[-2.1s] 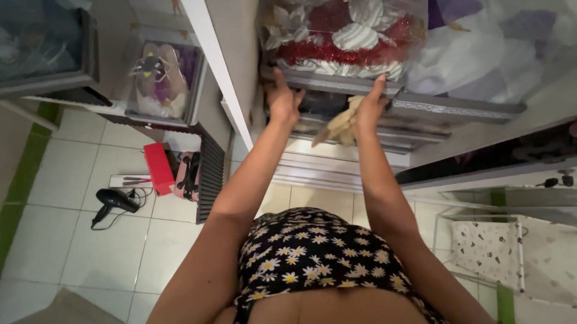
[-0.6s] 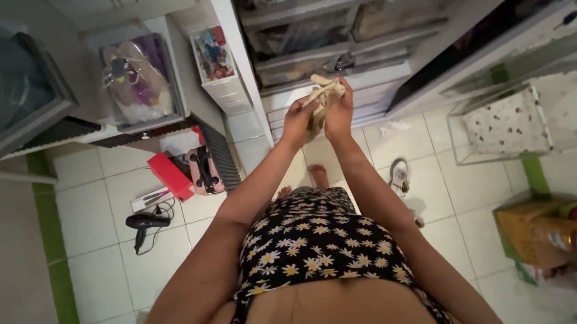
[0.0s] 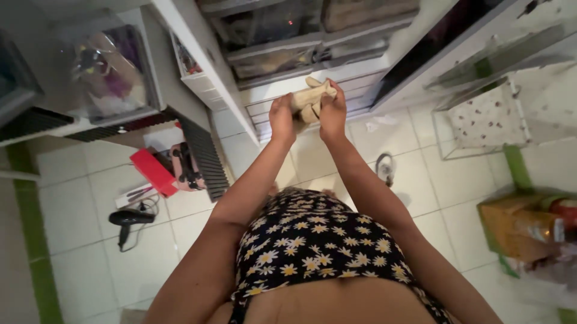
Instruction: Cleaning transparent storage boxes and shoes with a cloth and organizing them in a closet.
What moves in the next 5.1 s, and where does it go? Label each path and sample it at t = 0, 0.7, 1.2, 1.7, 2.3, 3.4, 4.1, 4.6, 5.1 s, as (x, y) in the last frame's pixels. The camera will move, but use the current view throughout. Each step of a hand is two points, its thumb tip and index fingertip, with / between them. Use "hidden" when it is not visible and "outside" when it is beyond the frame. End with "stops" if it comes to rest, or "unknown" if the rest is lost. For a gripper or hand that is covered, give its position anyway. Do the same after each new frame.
beige cloth: (310, 100) (372, 113) (341, 144) (234, 270) outside (49, 96) (27, 142) (6, 159) (34, 156)
clear box with blue fabric: (14, 76) hidden hidden hidden hidden outside outside outside outside
left hand: (289, 94)/(292, 95) (353, 106)/(354, 110) (330, 143)/(328, 148) (186, 281)/(194, 278) outside outside outside outside outside
right hand: (325, 94)/(328, 79) (390, 99)/(391, 87) (352, 126)/(349, 110) (221, 247)/(220, 241) (120, 312)/(124, 299) (8, 95)/(36, 108) (20, 129)/(27, 122) outside (9, 118)/(23, 118)

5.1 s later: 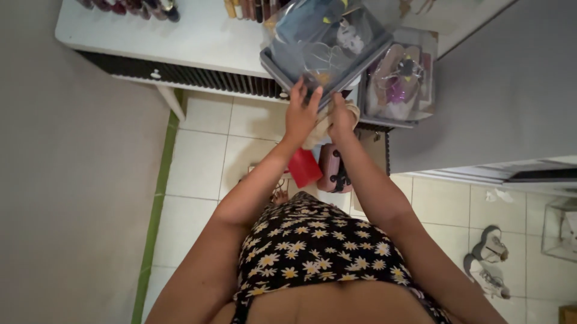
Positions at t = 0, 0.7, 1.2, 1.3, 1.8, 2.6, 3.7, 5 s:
beige cloth: (323, 128) (361, 167) (405, 257) (408, 286) outside outside outside outside
clear box with blue fabric: (329, 47) (374, 79) (388, 181) (392, 206) (458, 276) outside outside outside
left hand: (319, 90)/(303, 76) (287, 101)/(302, 107) (346, 158)/(361, 162) (359, 175)/(372, 179) (416, 253)/(428, 259) outside outside outside
right hand: (337, 92)/(333, 93) (389, 127)/(383, 123) (410, 240)/(411, 226) (414, 266)/(418, 245) outside outside outside outside

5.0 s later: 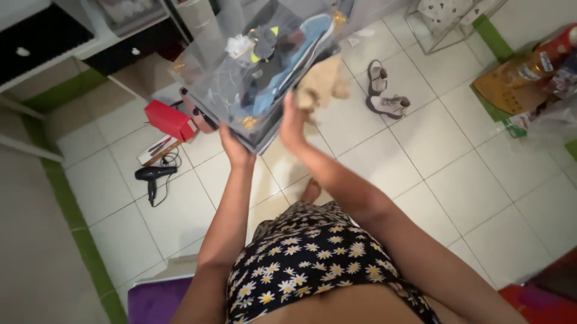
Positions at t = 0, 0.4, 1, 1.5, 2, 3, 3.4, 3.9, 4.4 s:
beige cloth: (322, 84) (263, 149) (234, 174) (289, 112) (337, 79) (289, 153) (272, 100) (260, 111) (257, 128)
clear box with blue fabric: (261, 67) (224, 71) (219, 75) (227, 80) (221, 109) (195, 109) (182, 113) (195, 133) (177, 120)
left hand: (222, 119)/(231, 106) (192, 129)/(203, 112) (188, 139)/(188, 126) (172, 142)/(191, 130) (137, 149)/(148, 130) (199, 160)/(205, 145) (181, 157)/(182, 144) (167, 167)/(170, 147) (169, 162)/(162, 149)
right hand: (288, 100)/(282, 100) (242, 184)/(244, 153) (224, 220)/(214, 188) (252, 164)/(256, 141) (328, 83)/(320, 85) (292, 141)/(289, 130) (287, 147)/(272, 121) (286, 110)/(243, 97) (273, 142)/(255, 132)

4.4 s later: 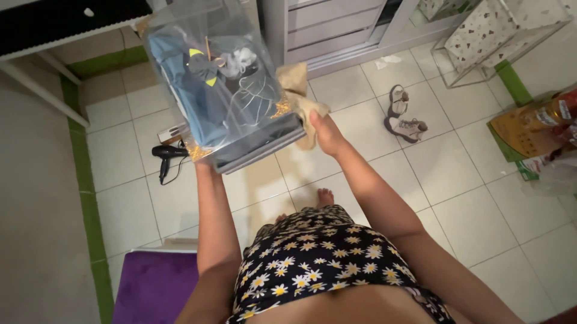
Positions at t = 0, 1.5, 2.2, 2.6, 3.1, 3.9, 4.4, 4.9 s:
beige cloth: (299, 97) (337, 121) (370, 88) (369, 104) (364, 162) (445, 118) (452, 58) outside
clear box with blue fabric: (221, 86) (283, 77) (263, 90) (279, 105) (300, 99) (414, 37) outside outside
left hand: (205, 122)/(201, 110) (204, 127)/(224, 106) (197, 127)/(206, 120) (204, 129)/(210, 116) (227, 125)/(231, 115) (321, 66)/(333, 65) outside outside
right hand: (313, 110)/(295, 103) (371, 70)/(352, 76) (411, 78)/(364, 61) (396, 72)/(388, 63) (386, 85)/(374, 78) (483, 63)/(474, 54) (453, 36)/(452, 31) outside

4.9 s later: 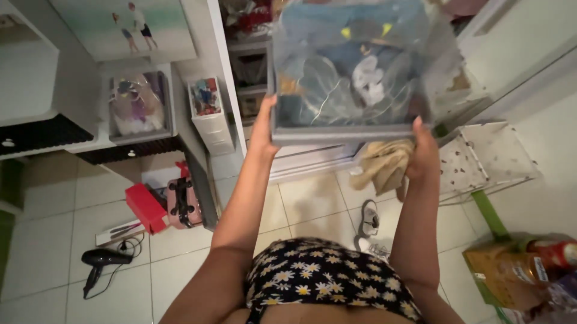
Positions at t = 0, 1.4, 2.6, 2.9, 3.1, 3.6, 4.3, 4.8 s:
beige cloth: (383, 167) outside outside outside outside outside (345, 9) (338, 67)
clear box with blue fabric: (356, 72) outside outside outside outside outside hidden hidden
left hand: (274, 98)/(285, 95) outside outside outside outside outside outside (319, 56)/(324, 53)
right hand: (421, 119)/(405, 117) outside outside unknown

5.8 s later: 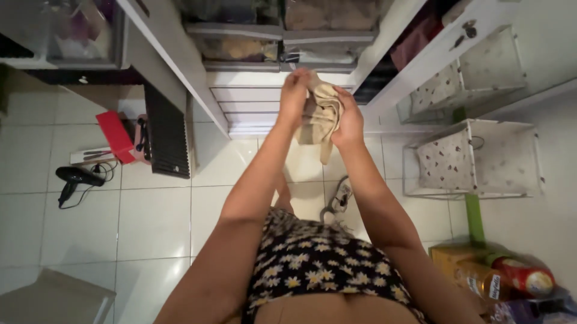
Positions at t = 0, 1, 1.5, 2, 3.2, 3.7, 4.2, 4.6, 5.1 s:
beige cloth: (319, 115) (341, 60) (309, 78) (301, 76) (329, 55) (346, 31) (354, 24) stops
clear box with tan contents: (331, 16) (332, 23) (325, 43) (324, 44) (365, 31) hidden hidden hidden hidden
left hand: (306, 75)/(308, 69) (293, 37)/(292, 36) (277, 43)/(276, 47) (274, 44)/(276, 49) outside outside outside outside outside
right hand: (342, 92)/(336, 86) (346, 27)/(341, 32) (315, 58)/(307, 59) (308, 53)/(302, 55) (337, 20)/(339, 24) outside outside outside outside

